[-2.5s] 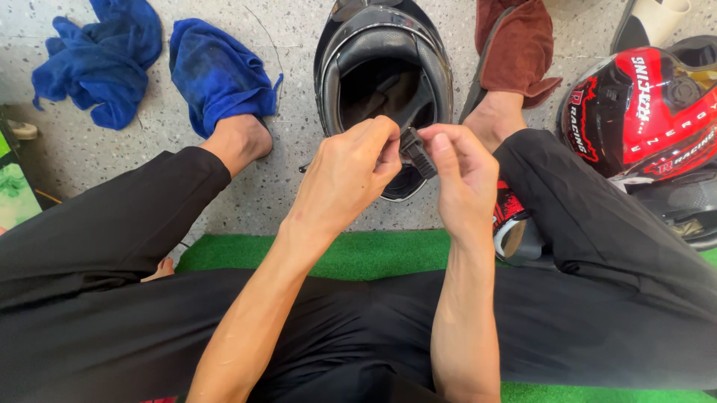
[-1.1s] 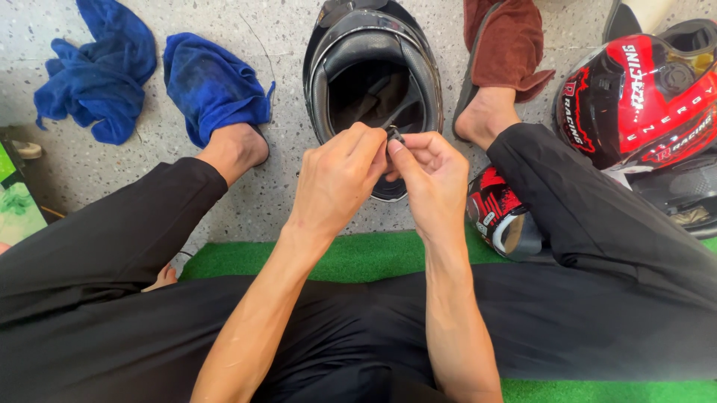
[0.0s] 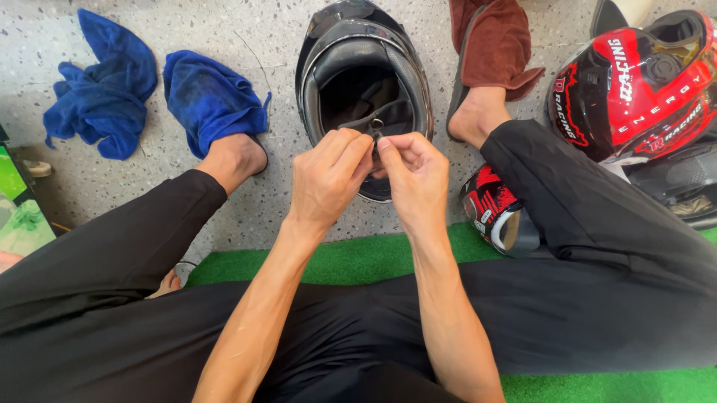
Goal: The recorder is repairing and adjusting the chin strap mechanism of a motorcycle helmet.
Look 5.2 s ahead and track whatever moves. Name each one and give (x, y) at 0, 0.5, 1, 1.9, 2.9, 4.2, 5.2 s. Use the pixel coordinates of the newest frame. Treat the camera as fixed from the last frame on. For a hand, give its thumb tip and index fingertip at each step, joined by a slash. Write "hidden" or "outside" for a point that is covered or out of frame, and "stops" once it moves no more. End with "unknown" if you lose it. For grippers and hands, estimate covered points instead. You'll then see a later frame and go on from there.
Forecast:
black motorcycle helmet with chin strap: (365, 96) (364, 99) (352, 96) (349, 99) (348, 96) (352, 88) (351, 97)
left hand: (369, 149)/(366, 141) (373, 150)/(371, 145) (385, 148)/(377, 139) (391, 162)/(393, 152) (400, 164)/(403, 157) (405, 171)/(408, 155) (410, 188)/(410, 169)
right hand: (383, 142)/(380, 142) (377, 158)/(383, 140) (395, 145)/(399, 136) (414, 181)/(427, 154) (433, 169)/(436, 161) (419, 165)/(427, 155) (425, 182)/(428, 171)

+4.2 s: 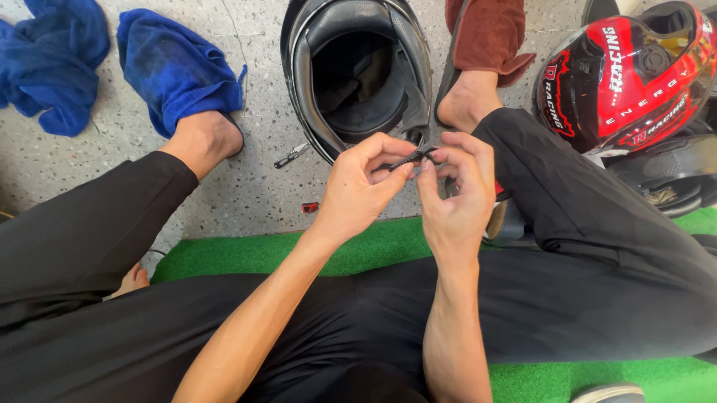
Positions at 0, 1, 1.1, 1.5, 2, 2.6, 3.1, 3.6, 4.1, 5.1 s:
black motorcycle helmet with chin strap: (356, 74) (354, 83) (356, 84) (357, 86) (353, 83) (351, 78) (351, 79) (343, 116) (352, 86) (361, 96)
left hand: (410, 168)/(413, 150) (415, 188)/(417, 169) (408, 174)/(410, 159) (410, 174)/(408, 163) (396, 166)/(403, 156) (395, 171)/(401, 156) (399, 172)/(399, 158) (323, 163)/(325, 182) (389, 192)/(388, 178) (286, 139)/(285, 133)
right hand: (424, 162)/(434, 152) (429, 179)/(433, 167) (423, 180)/(430, 168) (423, 179)/(428, 164) (410, 179)/(416, 166) (406, 173)/(413, 160) (412, 173)/(415, 159) (408, 169)/(406, 157) (421, 163)/(412, 153) (424, 160)/(422, 150)

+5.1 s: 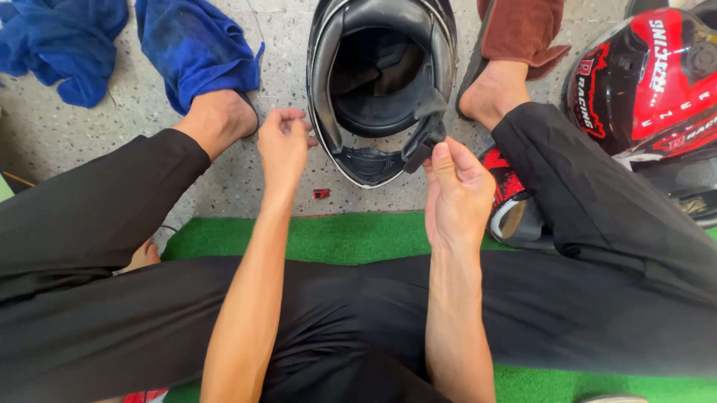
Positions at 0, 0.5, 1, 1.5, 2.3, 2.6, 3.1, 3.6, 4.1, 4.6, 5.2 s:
black motorcycle helmet with chin strap: (381, 76) (389, 60) (383, 69) (382, 71) (379, 66) (378, 68) (377, 66) (377, 68) (376, 68) (374, 66) (386, 72)
left hand: (299, 119)/(299, 112) (413, 153)/(404, 139) (406, 147)/(408, 137) (404, 147)/(406, 137) (406, 142)/(403, 133) (402, 144)/(399, 135) (401, 151)/(399, 133) (402, 151)/(399, 134) (399, 149)/(394, 135) (395, 176)/(391, 157) (378, 164)/(386, 169)
right hand: (442, 147)/(441, 137) (441, 142)/(440, 132) (429, 146)/(426, 133) (423, 146)/(427, 136) (414, 146)/(422, 138) (408, 150)/(415, 143) (412, 149)/(423, 141) (409, 148)/(417, 142) (414, 155)/(424, 145) (406, 163)/(421, 146) (412, 143)/(391, 139)

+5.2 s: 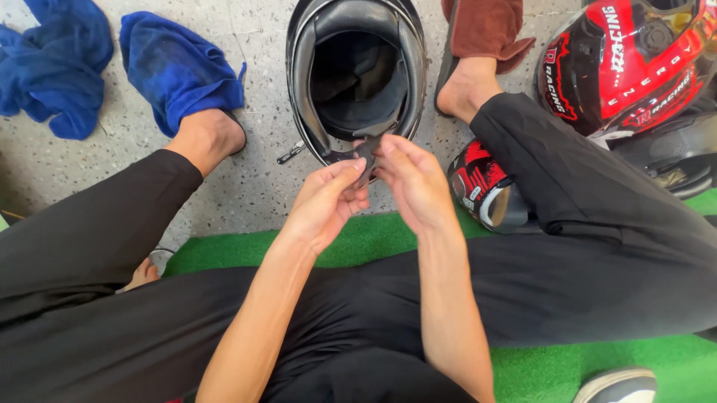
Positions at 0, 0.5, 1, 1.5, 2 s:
left hand: (358, 166)/(367, 170) (356, 171)/(363, 166) (372, 161)/(361, 158) (357, 156)/(371, 154) (373, 170)/(361, 154)
right hand: (388, 143)/(368, 141) (377, 154)/(376, 145) (382, 152)/(381, 145) (388, 156)/(385, 139) (378, 159)/(373, 158)

